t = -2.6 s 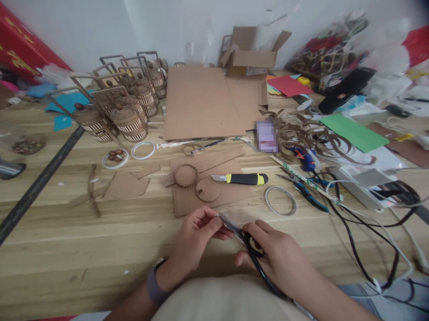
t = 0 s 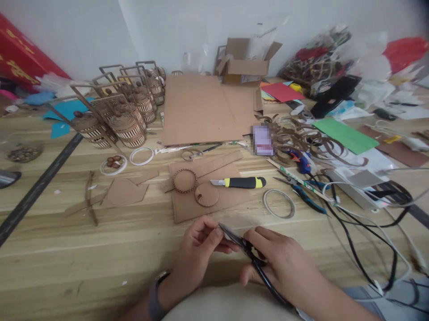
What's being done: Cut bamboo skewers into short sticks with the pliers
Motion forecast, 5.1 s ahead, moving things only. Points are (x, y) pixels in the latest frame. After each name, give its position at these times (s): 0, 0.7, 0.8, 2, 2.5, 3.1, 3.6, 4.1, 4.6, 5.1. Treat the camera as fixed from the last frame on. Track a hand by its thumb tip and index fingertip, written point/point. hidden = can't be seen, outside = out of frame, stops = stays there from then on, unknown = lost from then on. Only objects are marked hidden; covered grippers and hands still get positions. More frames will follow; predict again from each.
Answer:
black-handled scissors: (253, 255) (250, 253) (250, 253) (248, 254) (262, 233) (261, 215) stops
long notched cardboard strip: (265, 270) (263, 270) (263, 270) (261, 271) (261, 263) (251, 250) (261, 234) (265, 221) (270, 222) (267, 227)
long white tape backing paper: hidden hidden hidden hidden (261, 265) (246, 248) (255, 233) (263, 222) (277, 222) (276, 227)
left hand: (225, 228)/(219, 235) (223, 226)/(219, 232) (223, 227)/(219, 233) (222, 225)/(217, 232) (223, 220)/(217, 230) (220, 221)/(214, 228) (223, 222)/(218, 232) (222, 223)/(219, 230) (220, 223)/(220, 223) (223, 227)/(221, 233)
right hand: (230, 269)/(247, 255) (230, 266)/(247, 249) (229, 268)/(246, 250) (229, 265)/(246, 255) (245, 233)/(251, 231) (239, 253)/(232, 245) (263, 234)/(265, 247) (273, 213)/(273, 217) (230, 222)/(231, 232) (230, 224)/(232, 237)

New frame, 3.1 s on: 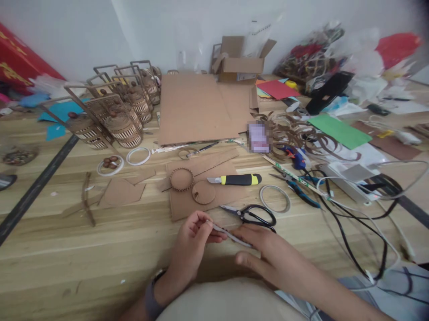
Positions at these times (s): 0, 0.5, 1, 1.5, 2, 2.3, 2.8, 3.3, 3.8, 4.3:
long notched cardboard strip: (247, 244) (256, 229) (261, 216) (265, 217) (262, 222) (260, 223) (260, 230) (257, 239) (259, 242) (261, 241)
long white tape backing paper: (241, 243) (250, 229) (258, 217) (272, 217) (270, 222) (271, 224) (277, 235) (257, 239) (259, 242) (261, 241)
left hand: (216, 217)/(211, 224) (219, 218)/(215, 228) (218, 220)/(216, 227) (216, 219)/(216, 220) (219, 223)/(217, 230) (223, 224)/(219, 227) (220, 222)/(218, 227) (217, 221)/(213, 228) (219, 230)/(217, 236) (219, 234)/(218, 241)
right hand: (235, 248)/(229, 241) (258, 229)/(261, 242) (268, 209)/(269, 212) (227, 218)/(227, 228) (226, 220)/(228, 233) (227, 218)/(228, 231) (224, 219)/(228, 233) (224, 219)/(220, 220) (223, 223)/(221, 230) (225, 225)/(224, 234)

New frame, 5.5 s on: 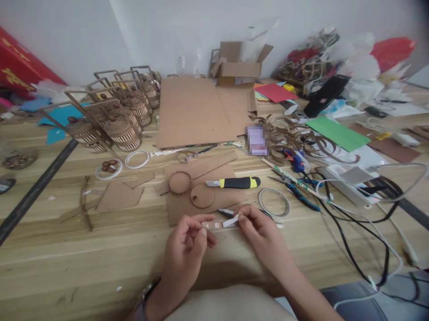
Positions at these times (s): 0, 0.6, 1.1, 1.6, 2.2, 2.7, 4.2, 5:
long notched cardboard strip: (236, 224) (223, 209) (218, 208) (216, 207) (207, 213) (202, 218) (164, 264) (177, 269)
long white tape backing paper: (231, 221) (260, 197) (304, 172) (313, 166) hidden hidden hidden hidden
left hand: (205, 227)/(202, 236) (189, 221)/(179, 227) (173, 223)/(166, 224) (167, 225)/(162, 220) (156, 226)/(152, 214) (210, 237)/(205, 224) (208, 235)/(212, 231) (213, 240)/(221, 233)
right hand: (235, 214)/(237, 223) (274, 204)/(272, 208) (341, 166)/(334, 168) (318, 167)/(312, 163) (248, 220)/(243, 208) (232, 222)/(226, 218) (218, 226)/(221, 226) (218, 230)/(220, 227)

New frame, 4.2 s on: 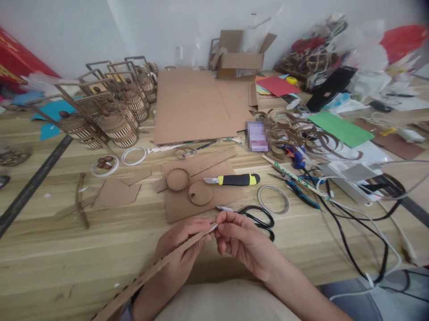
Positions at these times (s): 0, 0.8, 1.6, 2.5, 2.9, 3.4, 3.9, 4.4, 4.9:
long notched cardboard strip: (160, 265) (173, 269) (171, 269) (159, 266) (144, 266) (144, 269) (150, 272) (141, 271) (144, 272)
left hand: (205, 234)/(210, 230) (210, 239)/(219, 233) (209, 236)/(216, 233) (208, 233)/(210, 230) (205, 228)/(207, 225) (208, 228)/(212, 225) (207, 229)/(211, 225) (209, 231)/(213, 228) (206, 229)/(210, 225)
right hand: (216, 226)/(219, 225) (215, 230)/(218, 225) (214, 229)/(217, 226) (213, 229)/(216, 222) (223, 224)/(215, 228) stops

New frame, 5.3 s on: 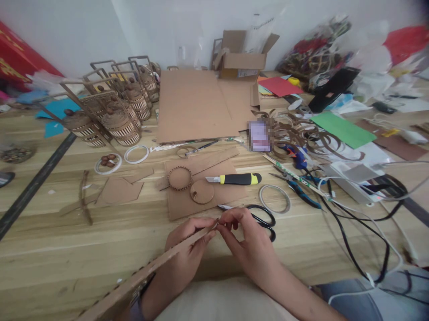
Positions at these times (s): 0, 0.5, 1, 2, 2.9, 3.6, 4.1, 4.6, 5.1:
black-handled scissors: (253, 214) (253, 214) (253, 214) (253, 214) (253, 214) (252, 222) (277, 209) (265, 212) (265, 212)
long notched cardboard strip: (151, 267) (152, 266) (160, 269) (131, 260) (137, 249) (138, 250) (173, 230) (222, 196) (244, 216)
cardboard disc: (202, 192) (202, 192) (202, 192) (202, 192) (202, 192) (202, 192) (202, 192) (202, 192) (189, 200)
roll of double-sided tape: (275, 199) (275, 199) (275, 199) (275, 199) (275, 199) (275, 199) (282, 190) stops
small white scrap of tape backing: (221, 223) (224, 223) (252, 214) (318, 196) (311, 165) hidden hidden hidden hidden
left hand: (210, 229)/(213, 225) (208, 228)/(211, 224) (214, 228)/(218, 225) (210, 222)/(212, 221) (210, 226)/(211, 225) (214, 228)/(214, 228) (229, 239)/(231, 242) (231, 224)/(230, 218) (179, 204)/(186, 207)
right hand: (226, 220)/(225, 225) (229, 221)/(228, 226) (230, 221)/(226, 227) (311, 196)/(319, 201) (315, 167)/(316, 167) (258, 219)/(254, 212) (239, 223)/(233, 214) (226, 219)/(219, 219) (241, 218)/(236, 216)

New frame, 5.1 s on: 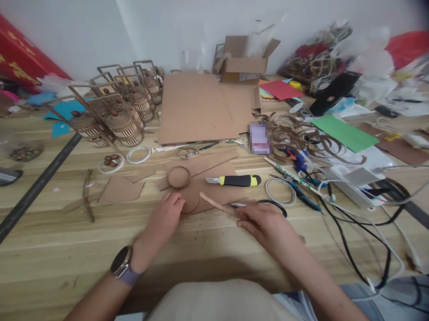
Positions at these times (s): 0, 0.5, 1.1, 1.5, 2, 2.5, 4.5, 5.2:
long notched cardboard strip: (243, 217) (247, 232) (244, 231) (241, 231) (241, 229) (242, 229) (246, 224) hidden
cardboard disc: (189, 200) (176, 206) (187, 217) (194, 222) (200, 225) (204, 227) (217, 230) hidden
left hand: (179, 204)/(186, 207) (176, 208)/(169, 202) (175, 219)/(182, 228) (193, 218)/(193, 216) (198, 223)/(203, 222) (202, 225)/(209, 225) (209, 231)/(219, 237) unknown
right hand: (240, 219)/(235, 217) (242, 232)/(241, 236) (239, 230)/(238, 232) (235, 230)/(236, 232) (235, 229)/(235, 231) (235, 228)/(234, 232) (236, 220)/(233, 230) (217, 276)/(211, 277)

